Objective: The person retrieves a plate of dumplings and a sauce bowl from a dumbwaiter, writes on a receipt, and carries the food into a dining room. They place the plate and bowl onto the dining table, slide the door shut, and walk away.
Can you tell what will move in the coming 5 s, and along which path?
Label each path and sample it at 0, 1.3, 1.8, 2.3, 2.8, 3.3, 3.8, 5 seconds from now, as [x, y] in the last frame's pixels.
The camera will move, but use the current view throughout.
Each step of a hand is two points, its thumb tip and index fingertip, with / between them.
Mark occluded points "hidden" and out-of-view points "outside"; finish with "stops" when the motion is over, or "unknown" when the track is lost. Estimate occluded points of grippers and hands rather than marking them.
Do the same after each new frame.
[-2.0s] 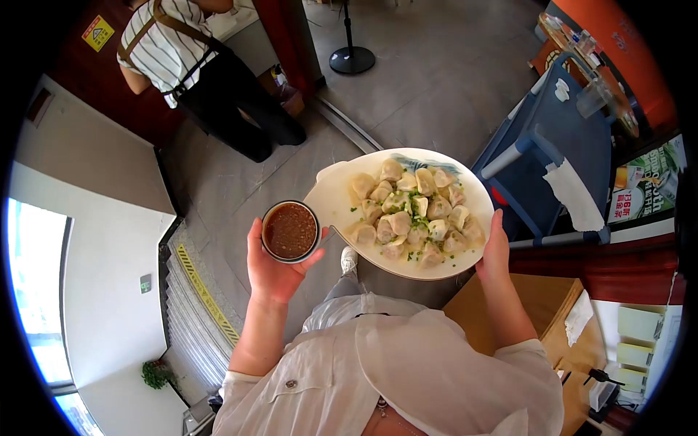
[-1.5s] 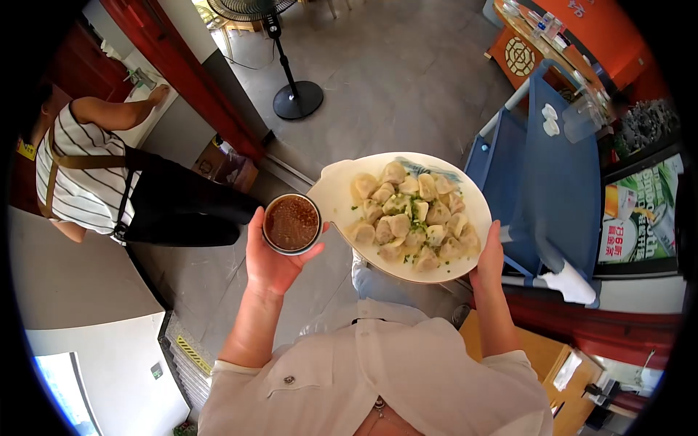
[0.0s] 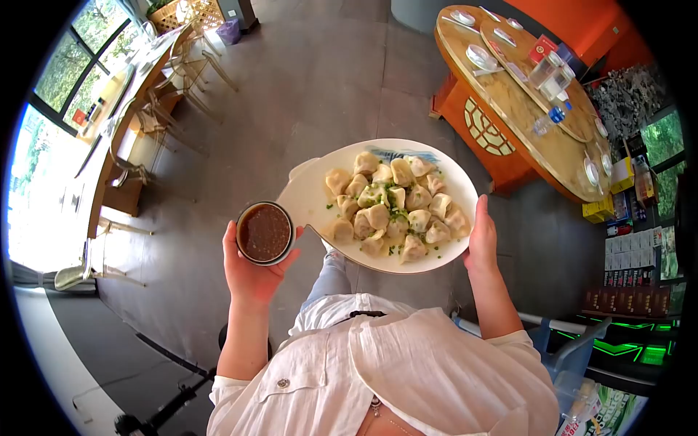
white plate of dumplings: [388, 205] [357, 50] [359, 21] [362, 1] outside outside outside outside
small bowl of brown sauce: hidden [281, 35] [297, 6] outside outside outside outside outside
right hand: [485, 197]/[459, 197] [420, 39]/[405, 46] [412, 10]/[401, 17] outside/[398, 1] outside outside outside outside

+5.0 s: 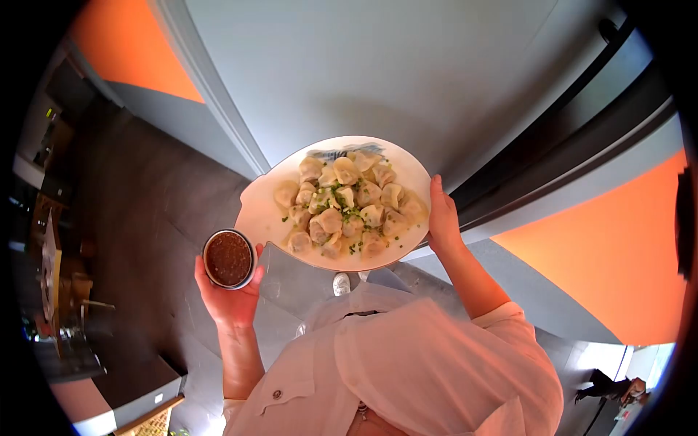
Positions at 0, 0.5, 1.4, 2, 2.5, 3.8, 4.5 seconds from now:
white plate of dumplings: [340, 203] [332, 167] [385, 238] [416, 261] [513, 205] [456, 76] [379, 40]
small bowl of brown sauce: [229, 258] [228, 208] [340, 316] [404, 336] [528, 256] [458, 81] [377, 42]
left hand: [199, 258]/[225, 235] [200, 205]/[227, 186] [321, 331]/[330, 303] [392, 352]/[394, 329] [528, 268]/[522, 251] [452, 80]/[450, 74] [370, 40]/[368, 38]
right hand: [437, 176]/[410, 185] [418, 136]/[396, 151] [441, 188]/[426, 199] [451, 208]/[438, 217] [534, 164]/[523, 173] [475, 55]/[468, 62] [395, 20]/[389, 27]

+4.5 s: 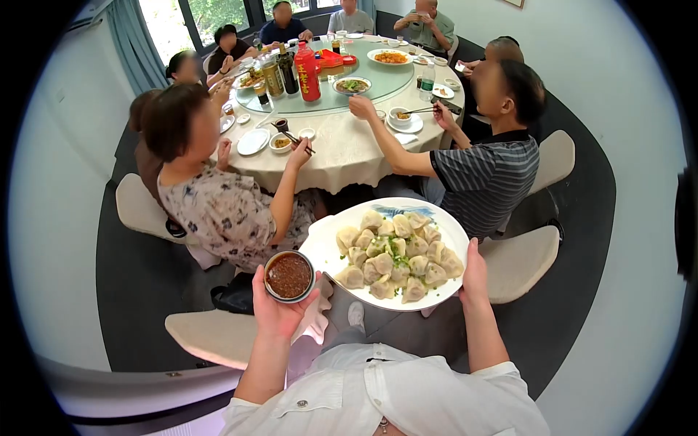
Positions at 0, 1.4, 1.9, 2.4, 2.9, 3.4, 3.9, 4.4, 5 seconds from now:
white plate of dumplings: [390, 254] [362, 107] [351, 90] [350, 83] [359, 88] [358, 93] stops
small bowl of brown sauce: [289, 276] [291, 127] [291, 100] [300, 93] [318, 97] stops
left hand: [258, 268]/[291, 256] [279, 100]/[299, 97] [279, 76]/[296, 75] [289, 75]/[304, 74] [308, 82]/[320, 80] [312, 86]/[322, 85] stops
right hand: [474, 240]/[452, 242] [410, 83]/[400, 92] [394, 70]/[387, 80] [386, 63]/[378, 70] [389, 71]/[384, 76] [385, 74]/[383, 83] [382, 74]/[382, 84] [380, 74]/[383, 85] [323, 95]/[314, 79]

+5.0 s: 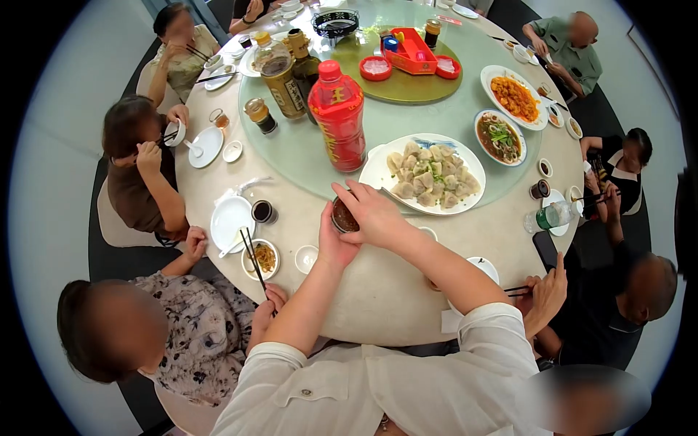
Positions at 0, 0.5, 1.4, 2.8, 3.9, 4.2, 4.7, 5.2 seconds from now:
small bowl of brown sauce: [346, 214] [377, 166] [351, 131] [324, 168] stops
large red drink bottle: [339, 118] [339, 118] [294, 123] [294, 94] stops
left hand: [329, 203]/[351, 194] [329, 160]/[319, 161] [316, 128]/[277, 112] unknown
right hand: [346, 236]/[338, 185] [378, 187]/[376, 132] [348, 147]/[351, 107] unknown

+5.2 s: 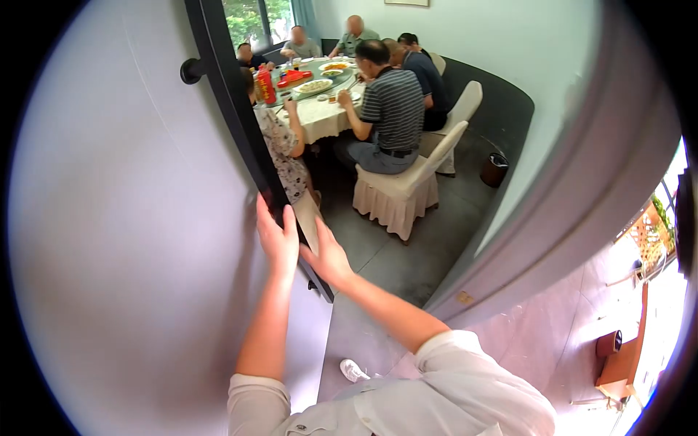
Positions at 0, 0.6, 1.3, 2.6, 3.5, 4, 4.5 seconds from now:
gray door with long black handle: [142, 234] [178, 329] [278, 410] [607, 280] hidden hidden hidden
left hand: [287, 207]/[264, 194] [371, 235]/[356, 221] [454, 294]/[442, 278] [588, 252]/[589, 234] [563, 182]/[557, 189] [566, 138]/[563, 138] [545, 133]/[543, 135]
right hand: [303, 247]/[321, 217] [467, 378]/[465, 365] [487, 381]/[484, 372] [601, 279]/[600, 278] [615, 185]/[614, 188] [589, 190]/[590, 194] [583, 162]/[583, 165]

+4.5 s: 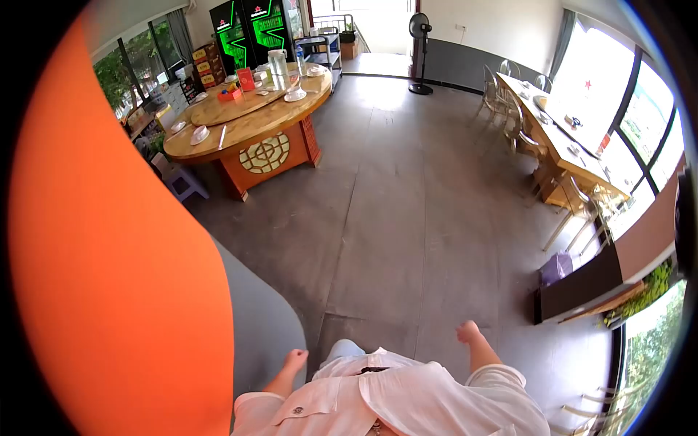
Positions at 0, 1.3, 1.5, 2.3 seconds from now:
left hand: [307, 351]/[303, 355] [351, 96]/[350, 98] [360, 72]/[360, 73] [350, 52]/[351, 54]
right hand: [455, 328]/[454, 331] [397, 96]/[398, 98] [400, 102]/[401, 104] [367, 53]/[368, 55]

